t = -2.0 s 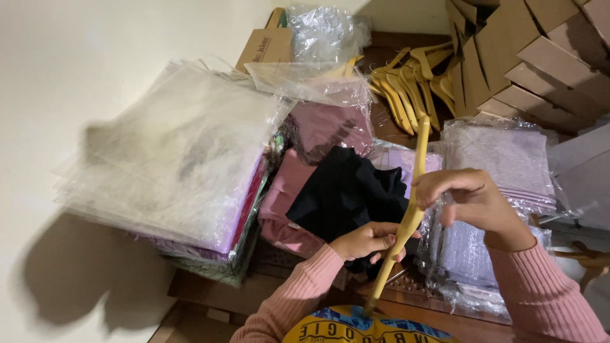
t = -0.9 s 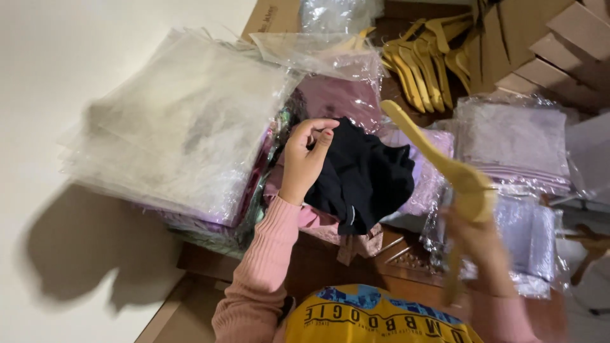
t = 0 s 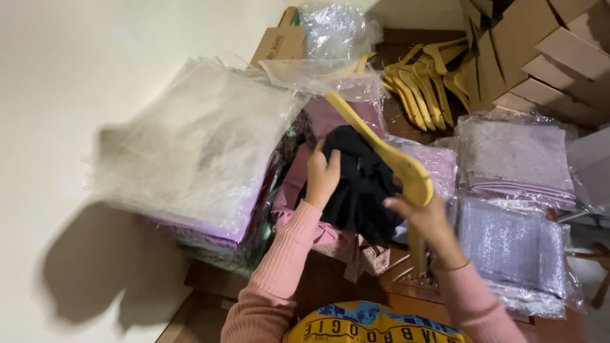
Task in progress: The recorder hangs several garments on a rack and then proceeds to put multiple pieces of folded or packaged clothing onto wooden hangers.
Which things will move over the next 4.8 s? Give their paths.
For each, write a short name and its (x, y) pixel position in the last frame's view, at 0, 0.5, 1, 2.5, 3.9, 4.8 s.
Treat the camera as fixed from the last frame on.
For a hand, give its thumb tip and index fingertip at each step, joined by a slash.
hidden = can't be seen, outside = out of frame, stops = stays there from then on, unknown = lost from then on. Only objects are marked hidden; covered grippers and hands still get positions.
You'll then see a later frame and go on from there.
wooden hanger: (410, 179) (505, 149) (524, 241) (549, 269) (521, 143) (482, 183)
black garment: (360, 189) (397, 189) (427, 220) outside outside outside
left hand: (340, 152)/(337, 140) (333, 151)/(326, 144) (363, 161)/(370, 159) (552, 166)/(553, 163) (428, 163)/(429, 135) (404, 177)/(416, 157)
right hand: (385, 201)/(396, 172) (467, 185)/(476, 167) (500, 253)/(501, 241) (524, 280)/(527, 266) (484, 311)/(502, 269) outside

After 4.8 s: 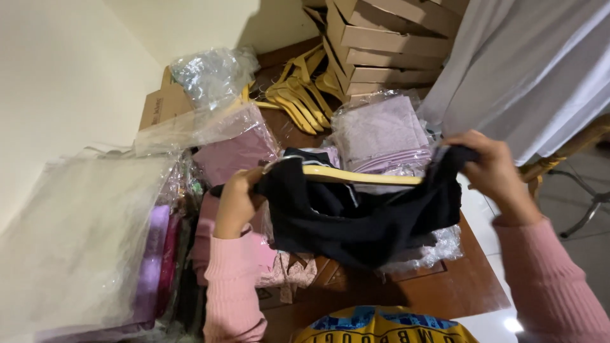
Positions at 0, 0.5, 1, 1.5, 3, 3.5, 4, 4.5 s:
wooden hanger: (319, 173) (322, 180) (282, 183) (397, 169) hidden hidden hidden hidden
black garment: (357, 224) (360, 222) (345, 201) (353, 200) (370, 210) (369, 215) (367, 210) (364, 205)
left hand: (267, 191)/(268, 170) (267, 191)/(271, 176) (248, 206)/(250, 188) (335, 244)/(349, 221) (376, 173)/(378, 169) (387, 185)/(383, 160) (386, 192)/(386, 164) (386, 200)/(389, 182)
right hand: (459, 164)/(440, 148) (496, 162)/(496, 154) (493, 82)/(481, 77) (476, 181)/(468, 173) (404, 174)/(407, 169) (396, 188)/(395, 176) (395, 194)/(396, 188) (398, 199)/(399, 189)

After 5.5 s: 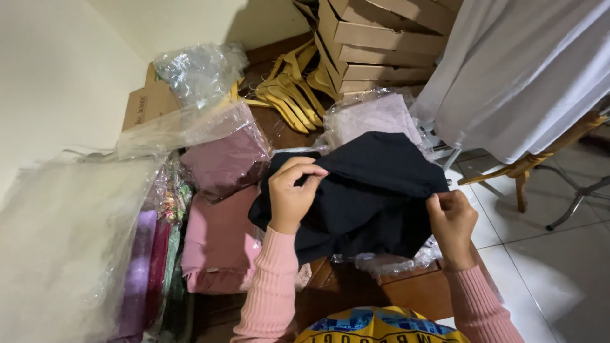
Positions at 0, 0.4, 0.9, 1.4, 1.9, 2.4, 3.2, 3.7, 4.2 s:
black garment: (357, 198) (349, 198) (338, 193) (340, 197) (342, 194) (341, 191) (341, 195) (339, 200) (340, 201)
left hand: (326, 173)/(323, 170) (319, 169)/(313, 163) (380, 241)/(369, 195) (393, 201)/(390, 189) (389, 204)/(391, 197) (399, 199)/(399, 195) (406, 207)/(404, 206) (396, 190)/(394, 187) (424, 220)/(418, 209)
right hand: (431, 193)/(435, 197) (416, 193)/(420, 197) (406, 190)/(406, 190) (410, 199)/(411, 196) (401, 208)/(402, 200) (427, 215)/(427, 208) (420, 209)/(424, 204) (440, 213)/(441, 209) (433, 216)/(435, 213)

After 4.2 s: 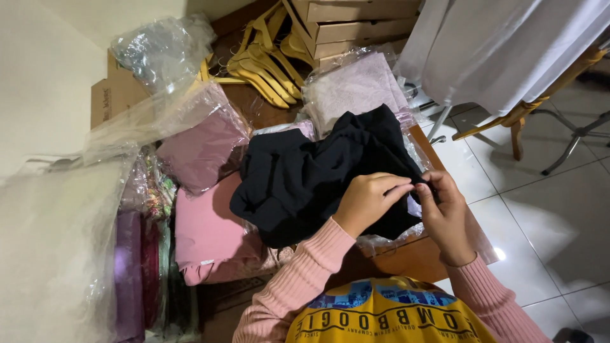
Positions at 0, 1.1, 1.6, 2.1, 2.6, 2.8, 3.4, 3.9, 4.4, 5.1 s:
wooden hanger: hidden hidden hidden hidden hidden (362, 202) (362, 202) (322, 140) (332, 131) (367, 134)
black garment: (322, 179) (329, 179) (333, 177) (333, 177) (336, 180) (322, 178) (319, 180) (316, 178) (319, 182) (337, 189)
left hand: (409, 190)/(403, 179) (399, 178)/(396, 172) (385, 185)/(395, 175) (395, 189)/(394, 181) (346, 167)/(347, 161) (302, 154)/(302, 149) (332, 232)/(340, 199) (276, 188)/(270, 163) (241, 198)/(236, 192) (207, 184)/(206, 166)
right hand: (419, 184)/(420, 180) (414, 193)/(421, 184) (409, 183)/(413, 181) (408, 186)/(408, 180) (410, 176)/(411, 173) (408, 165)/(408, 146) (390, 162)/(370, 147) (389, 160)/(396, 138) (399, 163)/(402, 141) (413, 170)/(405, 157)

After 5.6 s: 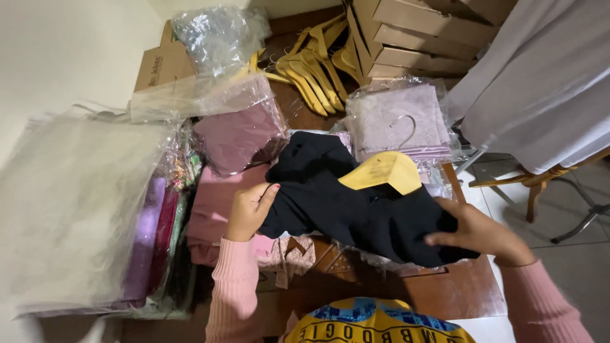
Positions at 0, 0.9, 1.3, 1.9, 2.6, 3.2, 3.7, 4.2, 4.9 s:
wooden hanger: (389, 171) (438, 161) (351, 210) (307, 215) stops
black garment: (362, 208) (368, 215) (342, 267) (348, 263) hidden hidden hidden hidden (345, 263)
pair of wooden hangers: (313, 78) (313, 78) (313, 78) (313, 78) (313, 78) (313, 78) (296, 67) (286, 77) (219, 91)
wooden hanger: hidden hidden hidden hidden hidden (298, 52) (301, 48) (288, 64) (228, 65)
left hand: (276, 188)/(274, 190) (295, 191)/(290, 170) (237, 254)/(234, 242) (279, 250)/(270, 225) (350, 203)/(353, 197) (343, 187)/(344, 180) (343, 189)/(346, 182) (341, 189)/(346, 182) (342, 194)/(337, 183)
right hand: (431, 244)/(423, 193) (453, 230)/(446, 217) (403, 246)/(393, 233) (363, 229)/(356, 209) (321, 121)/(319, 114) (321, 92)/(331, 75) (312, 97)/(322, 92) (303, 113)/(314, 100) (265, 156)/(267, 125)

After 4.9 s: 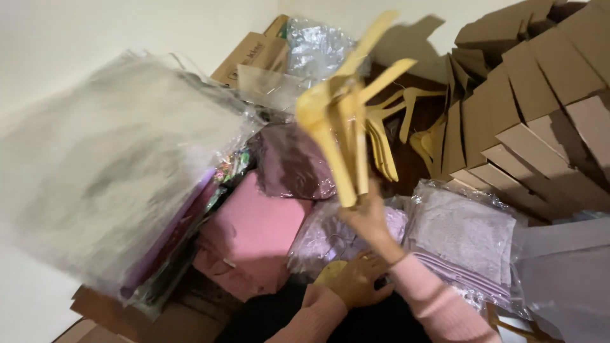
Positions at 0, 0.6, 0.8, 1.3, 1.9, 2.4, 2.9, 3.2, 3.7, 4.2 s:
pair of wooden hangers: (319, 110) (264, 154) stops
wooden hanger: (355, 100) (312, 133) (465, 175) (430, 277) (394, 282) (388, 280) (553, 299) (509, 288) (424, 246) (516, 290)
pink garment with white collar: (250, 233) (250, 233) (250, 233) (250, 233) (253, 229) (236, 236) (373, 272) (388, 273) (382, 283) (385, 308)
left hand: (391, 287)/(390, 270) (385, 295)/(391, 279) (390, 300)/(390, 280) (395, 308)/(395, 294) (260, 259)/(224, 271) (250, 267)/(226, 273) outside outside (363, 276)/(384, 277) outside
right hand: (338, 206)/(356, 176) (317, 223)/(319, 220) (409, 262)/(405, 258) outside outside outside outside outside (403, 342)/(421, 337) outside

